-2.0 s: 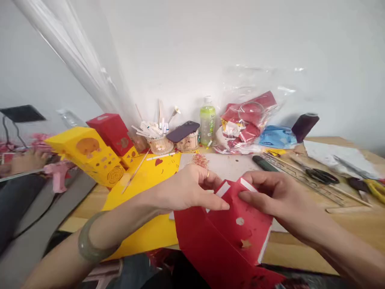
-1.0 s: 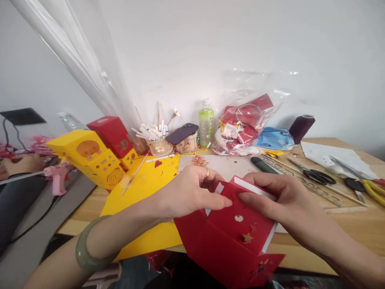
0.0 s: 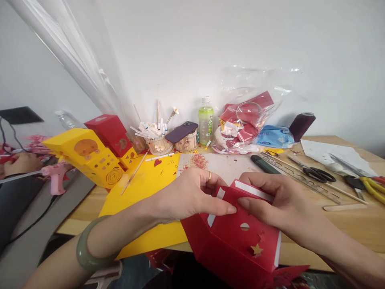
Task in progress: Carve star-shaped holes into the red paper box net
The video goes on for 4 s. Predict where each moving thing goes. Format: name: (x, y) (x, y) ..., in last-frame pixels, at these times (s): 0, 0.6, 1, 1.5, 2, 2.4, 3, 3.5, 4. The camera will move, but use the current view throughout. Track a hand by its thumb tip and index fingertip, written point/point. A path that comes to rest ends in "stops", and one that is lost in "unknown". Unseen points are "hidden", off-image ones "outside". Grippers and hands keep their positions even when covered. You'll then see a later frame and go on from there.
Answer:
red paper box net: (232, 262) (235, 263) (239, 261) (240, 260) (236, 260) (233, 256) (236, 248) (222, 201) (232, 151)
left hand: (242, 215)/(237, 200) (236, 212)/(234, 201) (235, 197)/(232, 195) (235, 202)/(233, 195) (235, 195)/(229, 194) (228, 194)/(225, 194) (230, 215)/(234, 203) (219, 179)/(222, 172) (204, 195)/(227, 194)
right hand: (234, 199)/(240, 207) (233, 193)/(243, 206) (233, 185)/(237, 194) (230, 185)/(234, 193) (237, 178)/(245, 199) (250, 178)/(259, 201) (250, 172)/(252, 191) (247, 203)/(242, 210) (273, 159)/(265, 149)

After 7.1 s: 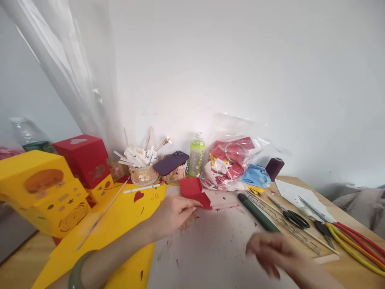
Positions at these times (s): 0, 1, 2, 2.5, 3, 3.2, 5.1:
red paper box net: (194, 193) (206, 249) (208, 258) (197, 223) (212, 235) (209, 238) (204, 246)
dark green utility knife: (260, 214) (260, 214) (260, 214) (260, 214) (260, 214) (268, 228) hidden
left hand: (193, 207)/(202, 209) (194, 219)/(204, 206) (196, 224)/(201, 212) (183, 195)/(182, 190) (196, 209)/(196, 201) (201, 221)/(200, 211) (190, 217)/(192, 189)
right hand: (250, 255)/(239, 257) (220, 228)/(214, 204) (220, 227)/(214, 211) (276, 201)/(269, 192) (264, 213)/(264, 216) (259, 217)/(261, 216) unknown

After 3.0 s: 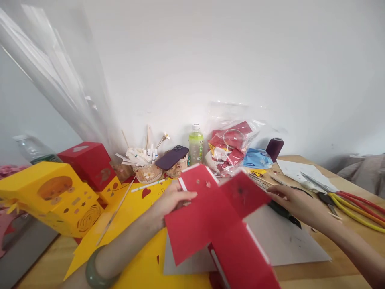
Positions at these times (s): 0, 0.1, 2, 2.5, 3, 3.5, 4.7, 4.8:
red paper box net: (217, 215) (215, 220) (213, 228) (198, 183) (202, 208) (202, 207) (195, 212) (195, 211)
dark green utility knife: (282, 210) (268, 201) hidden hidden (300, 202) (287, 206) (247, 196) (246, 196)
left hand: (199, 194)/(199, 187) (206, 205)/(205, 197) (197, 204)/(196, 179) (197, 219)/(209, 208) (215, 256)/(213, 236) (217, 255)/(221, 243) (220, 244)/(221, 237) (221, 245)/(221, 237)

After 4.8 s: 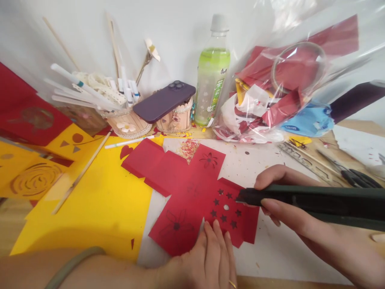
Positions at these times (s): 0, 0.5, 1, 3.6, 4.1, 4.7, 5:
red paper box net: (192, 189) (189, 185) (187, 183) (189, 181) (189, 181) (193, 177) (197, 174)
dark green utility knife: (319, 201) (301, 177) (275, 202) hidden (252, 220) (267, 194) (267, 207)
left hand: (228, 255)/(229, 234) (222, 238)/(224, 219) (221, 230)/(220, 216) (219, 231)/(222, 215) (218, 231)/(220, 216) (217, 236)/(221, 217) (209, 242)/(218, 221)
right hand: (259, 196)/(262, 193) (252, 172)/(261, 169) (228, 192)/(232, 194) unknown

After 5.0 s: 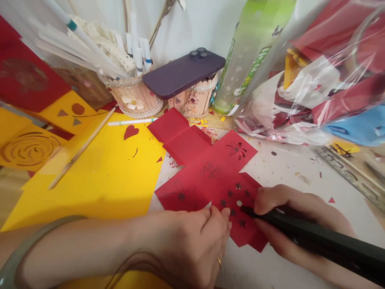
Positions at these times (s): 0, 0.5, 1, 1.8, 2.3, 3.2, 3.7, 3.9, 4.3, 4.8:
red paper box net: (211, 170) (210, 169) (211, 170) (210, 170) (210, 170) (209, 180) (217, 195) stops
dark green utility knife: (319, 238) (305, 230) (303, 230) (303, 231) (308, 235) hidden outside outside (378, 220) (356, 226)
left hand: (220, 257)/(231, 230) (220, 253)/(228, 231) (219, 252)/(227, 233) (223, 257)/(227, 233) (219, 257)/(227, 235) (208, 164)/(204, 148) (215, 176)/(217, 173) (253, 203)/(243, 198) (254, 198)/(237, 195) (253, 201)/(245, 197)
right hand: (260, 217)/(262, 220) (253, 211)/(252, 218) (252, 211)/(252, 218) (255, 217)/(257, 227) (258, 218)/(257, 227) (269, 206)/(272, 206) (283, 190)/(282, 191) (281, 190)/(280, 191) (277, 192)/(275, 192) (274, 196)/(277, 196)

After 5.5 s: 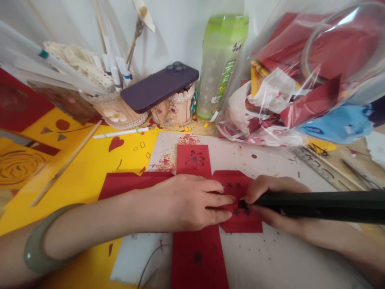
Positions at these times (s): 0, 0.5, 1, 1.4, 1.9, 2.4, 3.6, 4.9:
red paper box net: (195, 202) (195, 202) (195, 202) (195, 202) (195, 202) (195, 215) stops
dark green utility knife: (319, 206) (308, 210) (309, 206) (307, 206) (317, 212) (341, 242) (296, 267) (303, 262)
left hand: (222, 215)/(229, 214) (219, 213)/(231, 212) (220, 214)/(230, 213) (220, 215)/(230, 213) (219, 214)/(230, 212) (220, 224)/(231, 213) (222, 227)/(231, 213) (219, 228)/(233, 213)
right hand: (250, 206)/(251, 208) (250, 208)/(251, 215) (253, 215)/(250, 216) (253, 210)/(250, 214) (250, 205)/(249, 209) (246, 204)/(248, 204) (248, 224)/(250, 230) (248, 217)/(252, 221)

